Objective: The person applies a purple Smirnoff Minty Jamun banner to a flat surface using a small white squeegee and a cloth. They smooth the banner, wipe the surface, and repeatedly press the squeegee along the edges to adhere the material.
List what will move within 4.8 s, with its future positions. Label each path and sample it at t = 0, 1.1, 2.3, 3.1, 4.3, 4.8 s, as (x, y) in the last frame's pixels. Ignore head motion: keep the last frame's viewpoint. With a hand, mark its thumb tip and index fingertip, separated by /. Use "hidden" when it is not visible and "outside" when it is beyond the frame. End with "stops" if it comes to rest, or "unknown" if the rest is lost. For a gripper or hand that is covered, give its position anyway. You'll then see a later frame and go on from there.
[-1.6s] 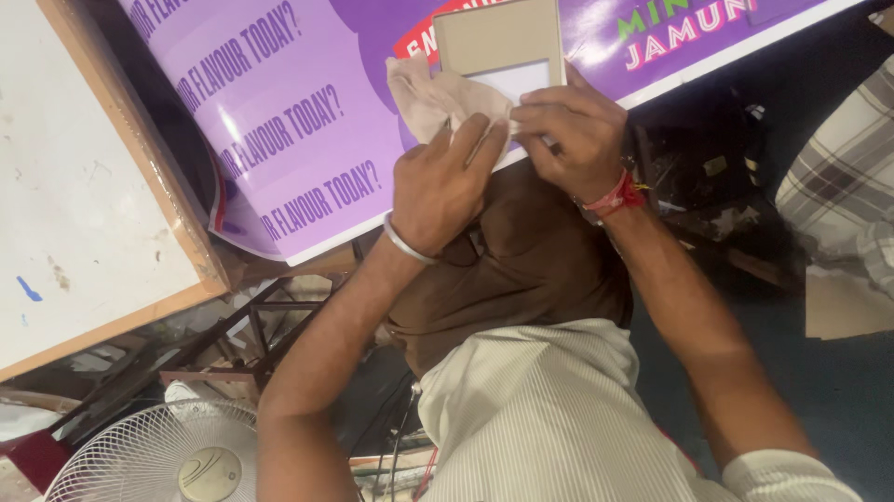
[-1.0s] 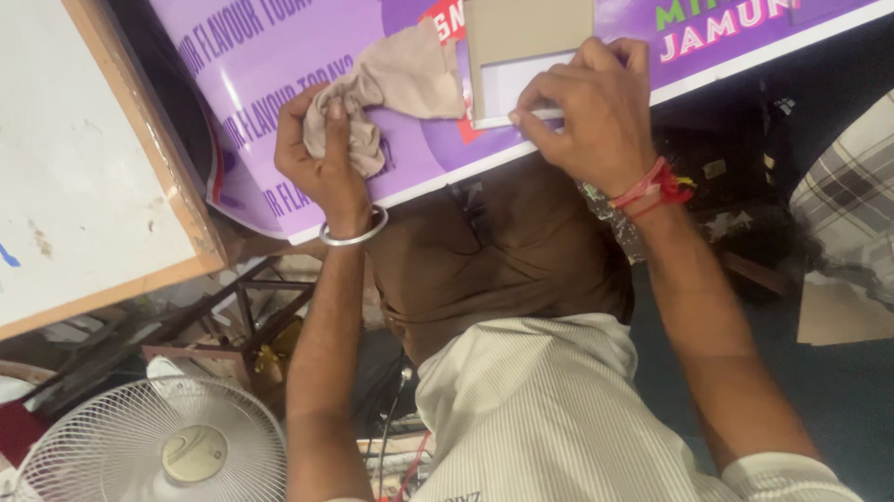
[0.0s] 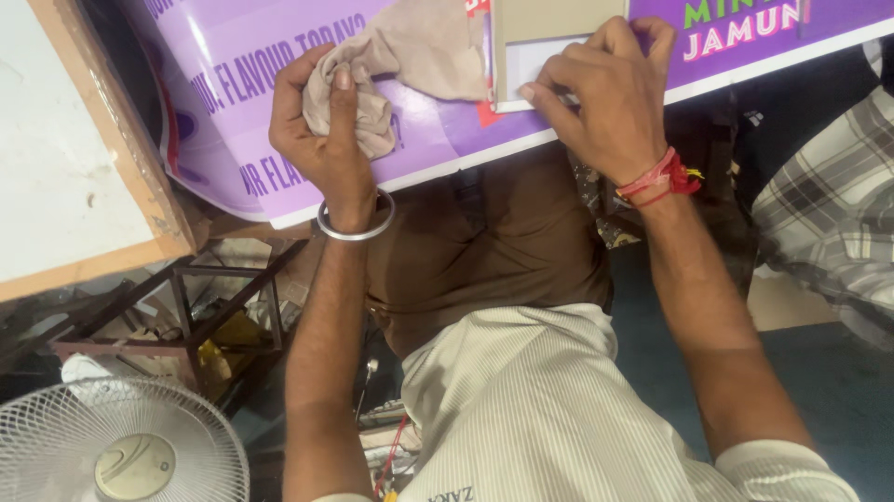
beige cloth: (388, 70) (554, 91) (534, 110) (595, 77) (557, 63) (511, 12)
white-edged cardboard window panel: (552, 45) (594, 32) (618, 57) (587, 49) (583, 48) (571, 61)
left hand: (342, 72)/(330, 57) (607, 119)/(626, 68) (491, 113)/(497, 94) (577, 136)/(638, 94) (543, 131)/(589, 103) (507, 80)/(521, 69)
right hand: (530, 93)/(552, 99) (603, 96)/(626, 91) (664, 96)/(670, 73) (592, 128)/(600, 123) (560, 128)/(576, 130) (557, 129)/(578, 145)

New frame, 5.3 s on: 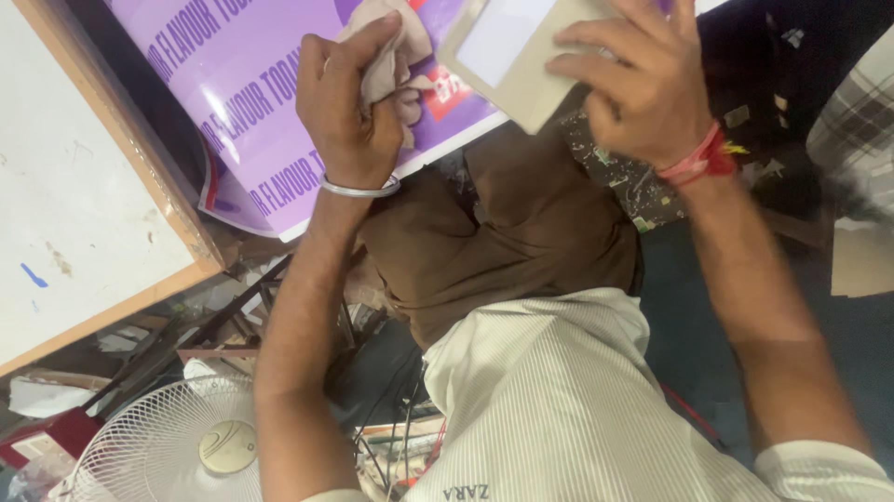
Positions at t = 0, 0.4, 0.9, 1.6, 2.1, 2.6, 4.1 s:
beige cloth: (391, 59) (401, 61) (401, 60) (223, 87) stops
white-edged cardboard window panel: (520, 53) (522, 37) (519, 39) (477, 57) (488, 51) (482, 58) (506, 70)
left hand: (401, 81)/(413, 36) (499, 138)/(517, 107) (502, 140)/(514, 119) (460, 137)/(373, 76) (508, 94)/(405, 10) (459, 74)/(428, 20) (464, 71)/(422, 8)
right hand: (601, 84)/(559, 77) (524, 116)/(536, 114) (521, 108)/(543, 119) (484, 122)/(512, 28) (499, 98)/outside (517, 74)/outside unknown

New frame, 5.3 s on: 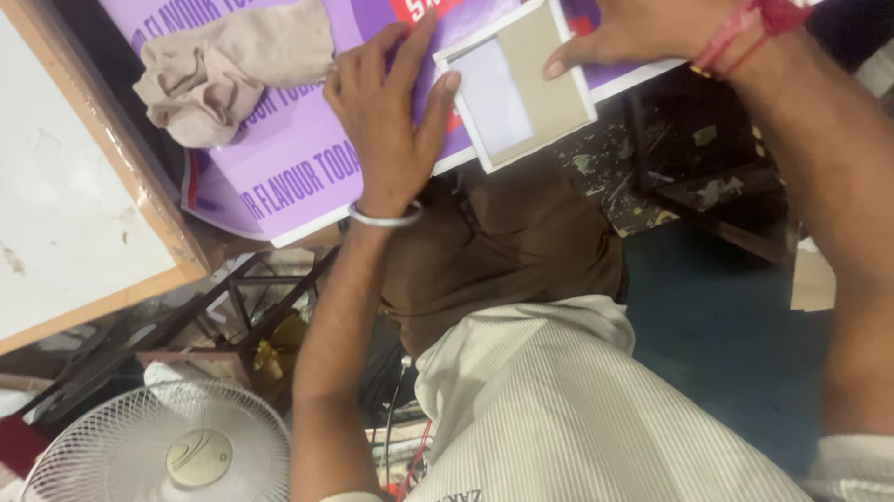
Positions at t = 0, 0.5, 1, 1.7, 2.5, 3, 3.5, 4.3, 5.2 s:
white-edged cardboard window panel: (514, 84) (493, 105) (485, 104) (481, 99) (458, 46) (464, 56) (469, 59) (468, 58) (474, 54)
left hand: (457, 82)/(429, 32) (463, 59)/(474, 36) (456, 55)/(466, 34) (496, 112)/(441, 12) (466, 67)/outside (465, 63)/outside (429, 11)/(404, 14) (413, 77)/(391, 80) (345, 37)/(343, 45)

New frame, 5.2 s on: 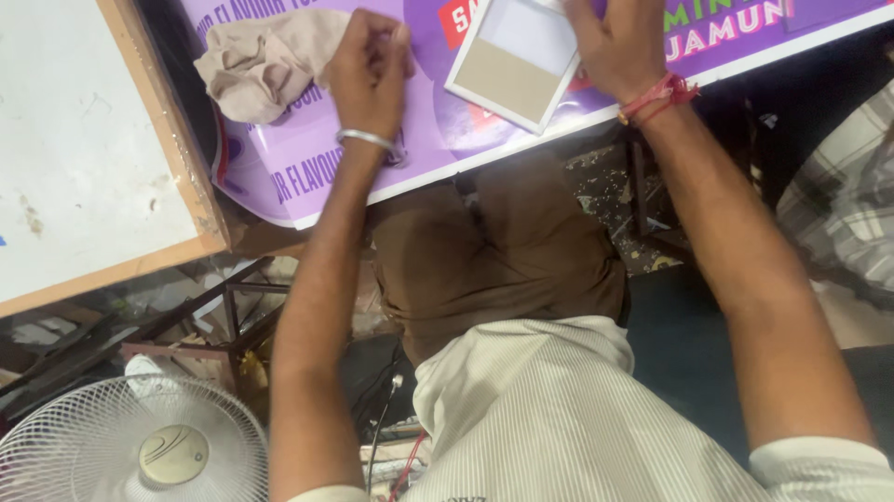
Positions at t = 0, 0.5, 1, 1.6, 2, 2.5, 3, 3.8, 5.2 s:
beige cloth: (268, 63) (268, 63) (268, 63) (280, 52) (408, 128) (496, 43) (434, 58) (377, 22) (412, 89)
white-edged cardboard window panel: hidden hidden hidden outside outside outside outside (563, 12) (553, 18)
left hand: (406, 24)/(402, 32) (345, 37)/(350, 44) (359, 41)/(354, 52) (325, 71)/(303, 65) (346, 43)/(322, 31) (491, 24)/outside (554, 60)/(568, 42) (499, 2)/outside (512, 67)/(513, 52)

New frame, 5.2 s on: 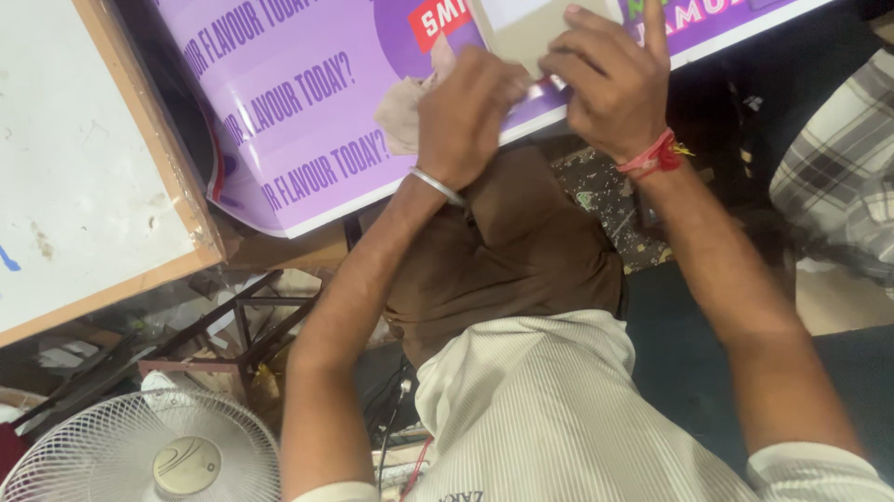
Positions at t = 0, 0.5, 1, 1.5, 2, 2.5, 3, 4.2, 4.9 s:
beige cloth: (408, 106) (412, 91) (395, 87) (337, 63) (395, 90) (372, 106) (361, 104) (305, 99) (305, 99)
white-edged cardboard window panel: (538, 25) (531, 21) (508, 27) (513, 30) (524, 43) (518, 34) (517, 36) (474, 77) (460, 87)
left hand: (500, 77)/(500, 62) (480, 77)/(507, 43) (483, 94)/(496, 69) (420, 46)/(427, 30) (390, 74)/(387, 59) (476, 98)/(490, 79) (447, 89)/(456, 67) (453, 71)/(397, 16) (489, 115)/(410, 60)
right hand: (584, 56)/(560, 64) (504, 103)/(549, 72) (516, 93)/(520, 96) (519, 89)/(524, 100) (590, 58)/(552, 60) (501, 101)/(511, 105) (555, 88)/(543, 71) (480, 152)/(471, 92) (497, 137)/(458, 33)

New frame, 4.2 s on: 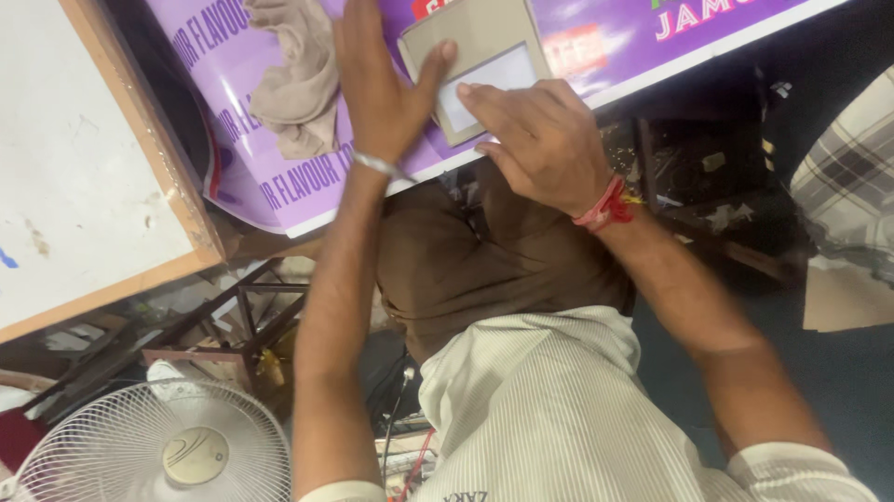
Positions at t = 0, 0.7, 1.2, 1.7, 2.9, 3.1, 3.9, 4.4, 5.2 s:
white-edged cardboard window panel: (475, 66) (460, 75) (453, 67) (441, 54) (454, 55) (435, 58) (442, 145) (443, 146) (439, 131)
left hand: (453, 57)/outside (490, 107)/(407, 43) (468, 95)/(419, 36) (435, 117)/(359, 69) (500, 78)/outside (453, 81)/(354, 21) (438, 126)/(323, 41) (413, 147)/(372, 105) (485, 159)/(408, 83)
right hand: (479, 145)/(471, 83) (497, 128)/(459, 16) (483, 121)/(460, 12) (474, 127)/(478, 61) (501, 88)/(452, 9) (465, 126)/(433, 6) (501, 150)/(379, 79) (496, 183)/(425, 73) (486, 173)/(434, 70)

